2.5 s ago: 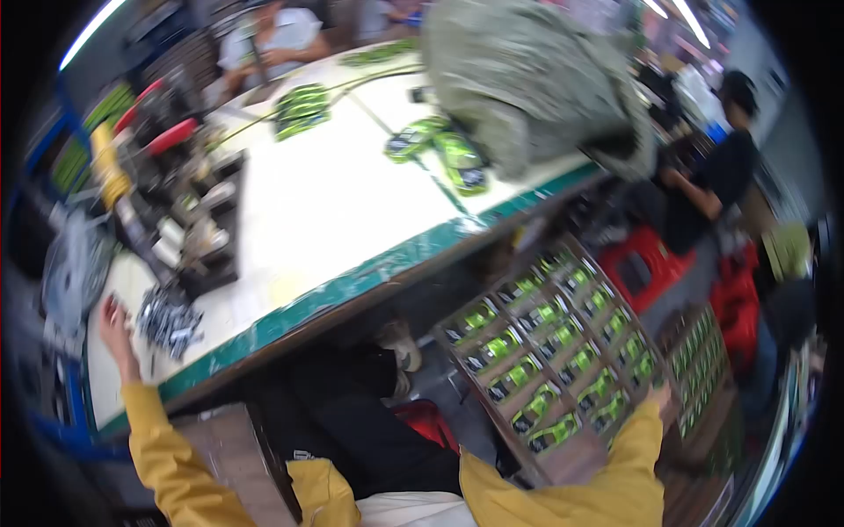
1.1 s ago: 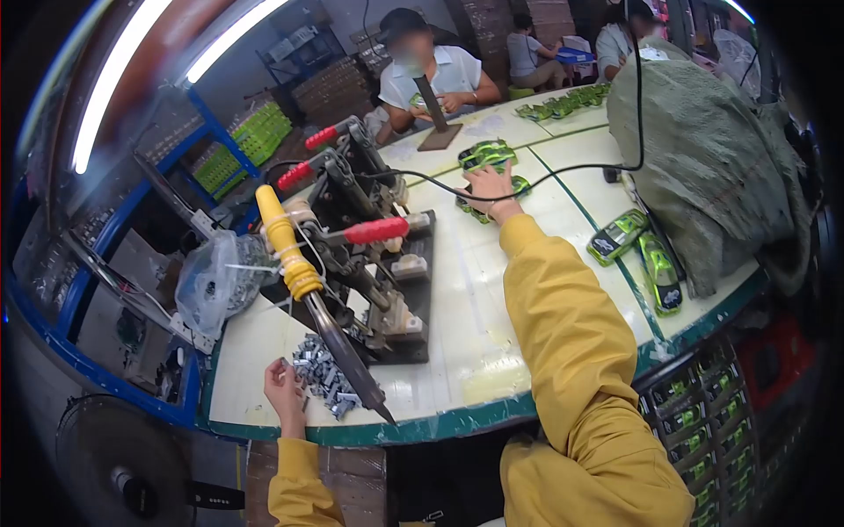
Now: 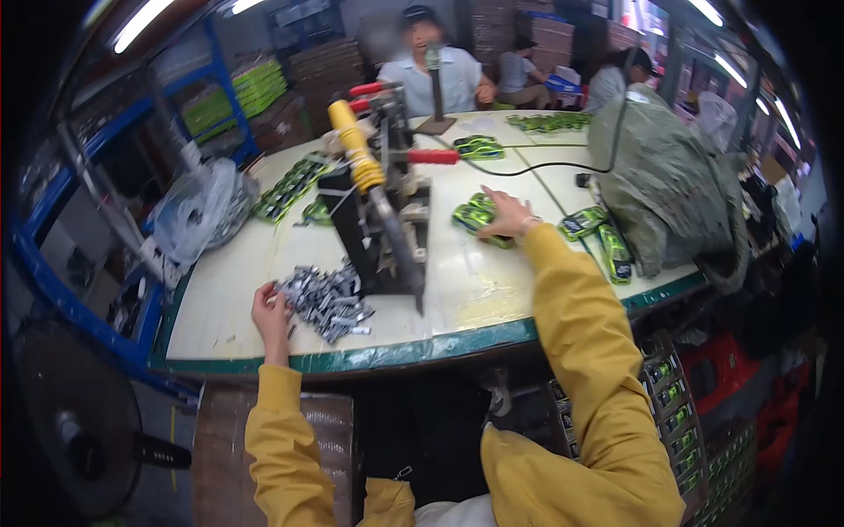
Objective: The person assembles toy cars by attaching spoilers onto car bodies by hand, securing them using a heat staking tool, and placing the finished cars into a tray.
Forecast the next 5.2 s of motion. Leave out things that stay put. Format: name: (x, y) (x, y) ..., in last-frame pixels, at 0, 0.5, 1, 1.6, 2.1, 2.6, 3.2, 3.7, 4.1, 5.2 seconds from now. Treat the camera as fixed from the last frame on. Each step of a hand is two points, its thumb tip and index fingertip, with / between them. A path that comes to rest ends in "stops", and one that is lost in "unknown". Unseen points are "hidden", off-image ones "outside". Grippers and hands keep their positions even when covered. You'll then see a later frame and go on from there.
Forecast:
green toy car body: (480, 225) (498, 271) (478, 335) (482, 379) (453, 390) (514, 300) (499, 250) (497, 240) (508, 290) (492, 317)
green toy car body: (491, 206) (502, 247) (514, 255) (514, 255) (514, 255) (514, 255) (505, 234) (498, 249) (492, 262) (505, 266)
gray toy car spoiler: (278, 287) (283, 263) (281, 274) hidden hidden hidden hidden hidden hidden (432, 376)
left hand: (284, 292)/(276, 283) (287, 269)/(281, 262) (280, 276)/(280, 274) (258, 211)/(256, 212) (275, 284)/(275, 284) (283, 293)/(283, 295) (287, 294)/(287, 294) (288, 294)/(287, 294) (290, 297)/(288, 296) (427, 365)/(429, 367)
right hand: (480, 240)/(485, 187) (502, 299)/(505, 264) (481, 358)/(490, 323) (476, 406)/(487, 373) (455, 412)/(467, 380) (518, 325)/(526, 290) (486, 264)/(498, 213) (479, 233)/(518, 198) (513, 306)/(474, 239) (511, 333)/(496, 301)

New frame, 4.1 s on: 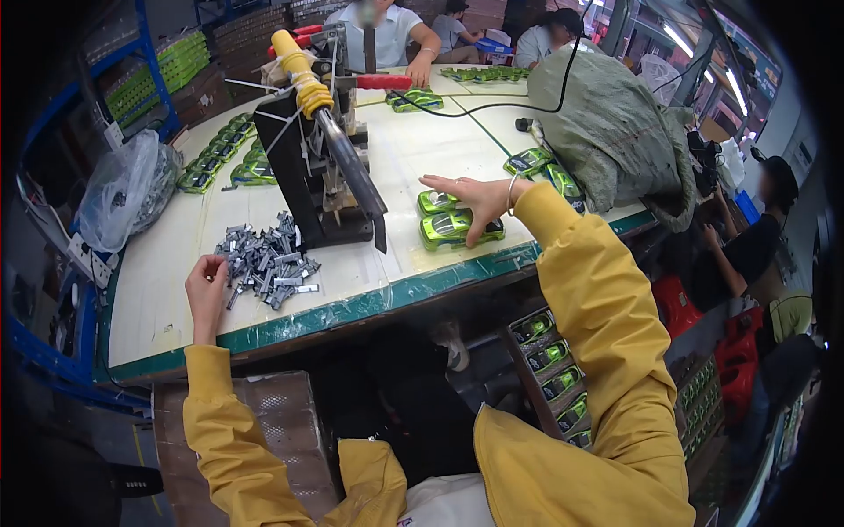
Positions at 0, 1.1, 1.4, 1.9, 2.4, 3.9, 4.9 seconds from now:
green toy car body: (462, 229) (452, 258) (453, 263) (453, 265) (456, 280) (417, 360) (388, 373)
gray toy car spoiler: hidden (400, 326) (422, 280) (418, 274) (419, 285) (389, 346) (362, 359)
left hand: (225, 266)/(223, 265) (393, 313)/(395, 316) (422, 274)/(419, 283) (422, 269)/(417, 278) (423, 281)/(416, 289) (394, 345)/(381, 336) (350, 354)/(348, 346)
right hand: (471, 244)/(422, 177) (475, 270)/(457, 236) (474, 276)/(458, 242) (478, 276)/(464, 245) (480, 295)/(457, 264) (440, 370)/(400, 339) (409, 390)/(372, 345)

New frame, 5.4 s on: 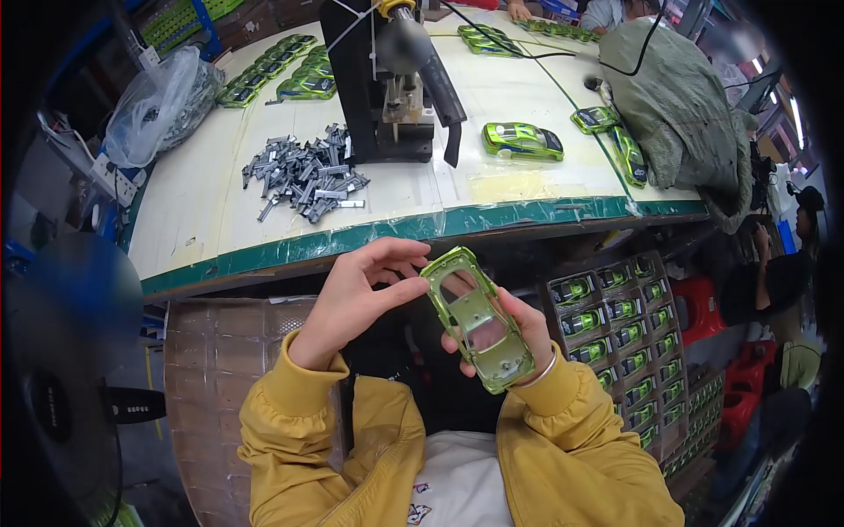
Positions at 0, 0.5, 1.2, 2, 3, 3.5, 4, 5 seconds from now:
green toy car body: (476, 319) (477, 316) (479, 222) (501, 212) (496, 216) (494, 215) (497, 216) (476, 221)
left hand: (422, 288)/(427, 251) (420, 272)/(423, 250) (238, 135)/(239, 140) (249, 137)/(248, 142) (266, 121)/(270, 121) (231, 135)/(231, 136) (239, 102)/(238, 97) (242, 144)/(242, 148)
right hand: (502, 285)/(451, 265) (501, 280)/(450, 263) (506, 185)/(467, 176) (522, 175)/(486, 166) (524, 179)/(473, 163) (524, 178)/(479, 166) (527, 178)/(479, 166) (502, 180)/(460, 173)

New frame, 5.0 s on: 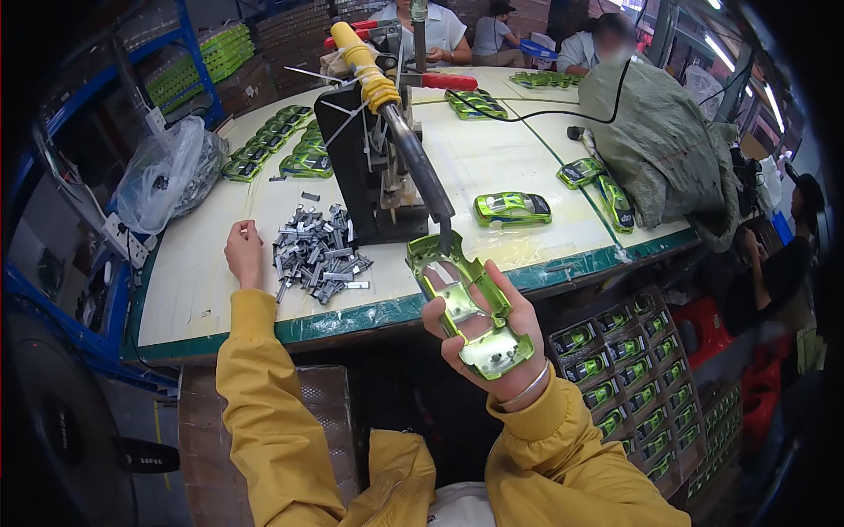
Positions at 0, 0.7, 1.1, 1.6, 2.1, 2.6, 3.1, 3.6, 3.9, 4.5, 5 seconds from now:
green toy car body: (468, 306) (473, 302) (470, 303) (467, 306) (465, 303) (589, 371) (701, 451) hidden hidden hidden hidden
green toy car body: (512, 208) (512, 208) (512, 208) (512, 208) (512, 208) (512, 208) (512, 208) (512, 208) (512, 208) (504, 248) (421, 335)
gray toy car spoiler: hidden hidden hidden hidden (276, 229) (267, 229) (259, 228) (251, 228) (261, 219) (258, 228) (377, 320)
left hand: (251, 222)/(250, 226) (248, 223)/(249, 226) (249, 223)/(249, 225) (289, 223)/(289, 218) (292, 227)/(289, 225) (280, 226)/(279, 212) (242, 200)/(241, 199) (252, 226)/(251, 223) (267, 222)/(272, 218) (264, 233)/(269, 224) (375, 333)/(375, 330)
right hand: (489, 264)/(451, 266) (495, 261)/(457, 263) (496, 264)/(454, 264) (494, 264)/(450, 266) (490, 262)/(449, 264) (614, 353)/(600, 333) (693, 452)/(710, 452) (693, 453)/(708, 451) (684, 318)/(694, 296) (513, 275)/(516, 236) (432, 352)/(430, 316)

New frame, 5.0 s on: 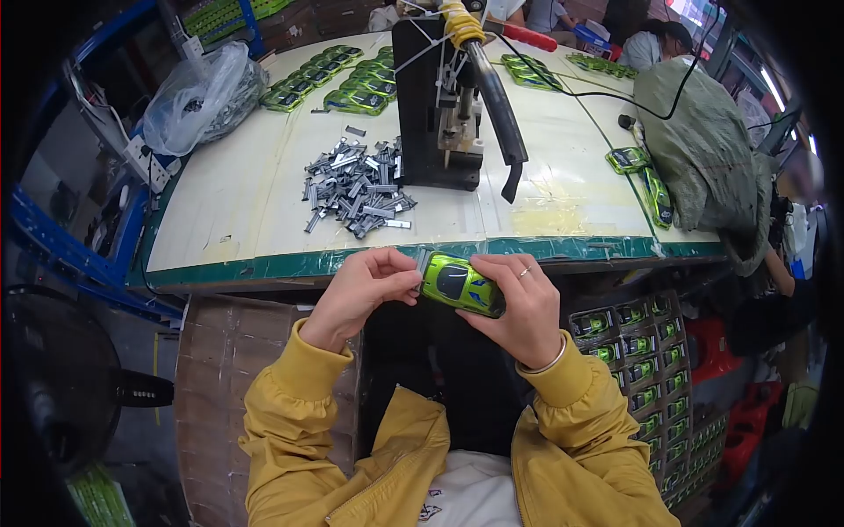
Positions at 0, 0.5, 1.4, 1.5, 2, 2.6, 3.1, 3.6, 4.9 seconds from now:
green toy car body: (462, 285) (462, 283) (507, 302) (520, 290) (532, 260) (534, 256) (539, 254) (541, 255) (525, 253)
gray toy car spoiler: (421, 261) (429, 262) (508, 242) hidden hidden hidden hidden hidden hidden
gray toy car spoiler: hidden hidden hidden hidden (335, 146) (307, 131) (309, 134) (317, 140) (314, 142)
left hand: (417, 274)/(416, 272) (427, 269)/(421, 268) (381, 164)/(381, 159) (335, 133)/(336, 132) (332, 153)/(330, 151) (312, 132)/(307, 117) (310, 135)/(310, 127) stops
right hand: (473, 303)/(481, 263) (475, 299)/(482, 265) (504, 306)/(509, 250) (542, 270)/(519, 236) (560, 227)/(533, 215) (563, 219)/(533, 207) (567, 218)/(543, 206) (569, 217)/(547, 207) (557, 217)/(524, 207)

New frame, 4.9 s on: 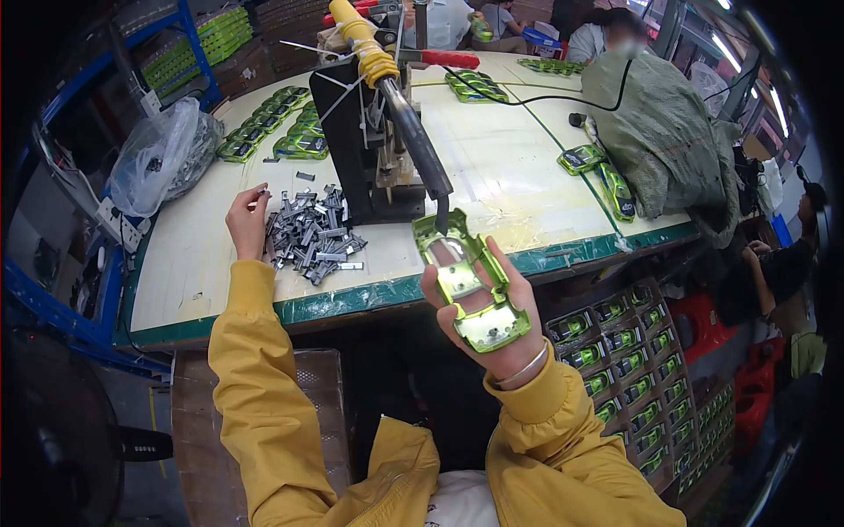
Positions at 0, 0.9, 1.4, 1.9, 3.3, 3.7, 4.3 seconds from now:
green toy car body: (470, 281) (471, 285) (472, 284) hidden (587, 370) hidden hidden
left hand: (266, 193)/(264, 184) (266, 193)/(262, 191) (261, 192)/(259, 185) (266, 193)/(263, 185) (248, 186)/(245, 173) unknown

